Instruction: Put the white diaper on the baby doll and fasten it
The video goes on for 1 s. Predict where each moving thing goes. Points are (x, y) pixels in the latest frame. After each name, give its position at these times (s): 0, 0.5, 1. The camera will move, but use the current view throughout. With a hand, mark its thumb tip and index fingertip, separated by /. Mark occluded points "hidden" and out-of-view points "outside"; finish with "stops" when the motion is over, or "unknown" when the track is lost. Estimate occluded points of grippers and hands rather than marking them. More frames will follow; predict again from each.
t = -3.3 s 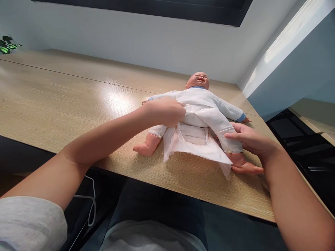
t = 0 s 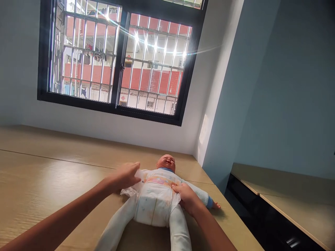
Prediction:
white diaper: (154, 199) (158, 206) (156, 207)
left hand: (145, 179)/(143, 176) (174, 198)/(179, 195) (171, 199)/(177, 195)
right hand: (168, 185)/(169, 188) (188, 187)/(190, 193) (189, 205)/(188, 207)

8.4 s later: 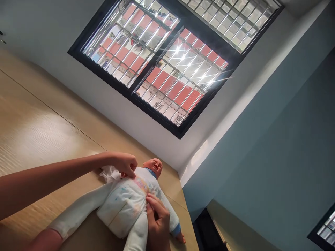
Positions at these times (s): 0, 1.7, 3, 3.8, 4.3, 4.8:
white diaper: (125, 203) (127, 201) (128, 204) (128, 208) (126, 212) (128, 211)
left hand: (133, 177)/(129, 176) (115, 179)/(116, 175) unknown
right hand: (149, 203)/(145, 199) (130, 183)/(132, 189) (136, 174)/(135, 182) (133, 177)/(132, 182) (130, 175)/(133, 184) (137, 175)/(135, 184)

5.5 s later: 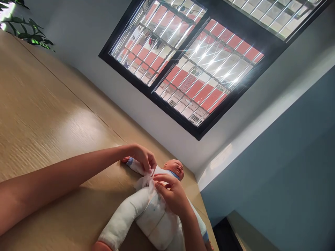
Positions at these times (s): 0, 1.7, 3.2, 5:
left hand: (149, 176)/(151, 175) (155, 198)/(163, 185) (180, 220)/(184, 212) (180, 233)/(180, 229)
right hand: (155, 185)/(150, 183) (171, 200)/(175, 204) (179, 202)/(182, 215) (177, 204)/(173, 208)

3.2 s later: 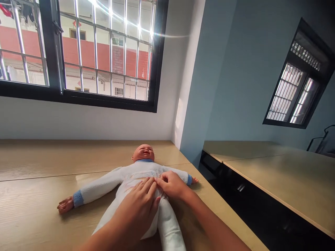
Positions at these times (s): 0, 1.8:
left hand: (157, 196)/(161, 184) (163, 203)/(164, 199)
right hand: (155, 180)/(163, 187) (153, 184)/(151, 190)

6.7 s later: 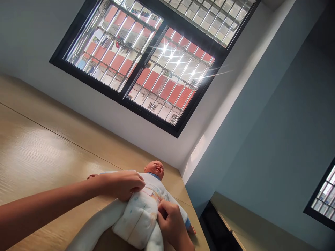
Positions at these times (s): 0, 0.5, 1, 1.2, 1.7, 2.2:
white diaper: (139, 216) (138, 215) (138, 215) (139, 214) (134, 222) (138, 215)
right hand: (158, 211)/(161, 217) (158, 206)/(155, 206) (159, 211)/(157, 211) (162, 203)/(158, 203) (149, 207)/(147, 213) (168, 202)/(168, 207)

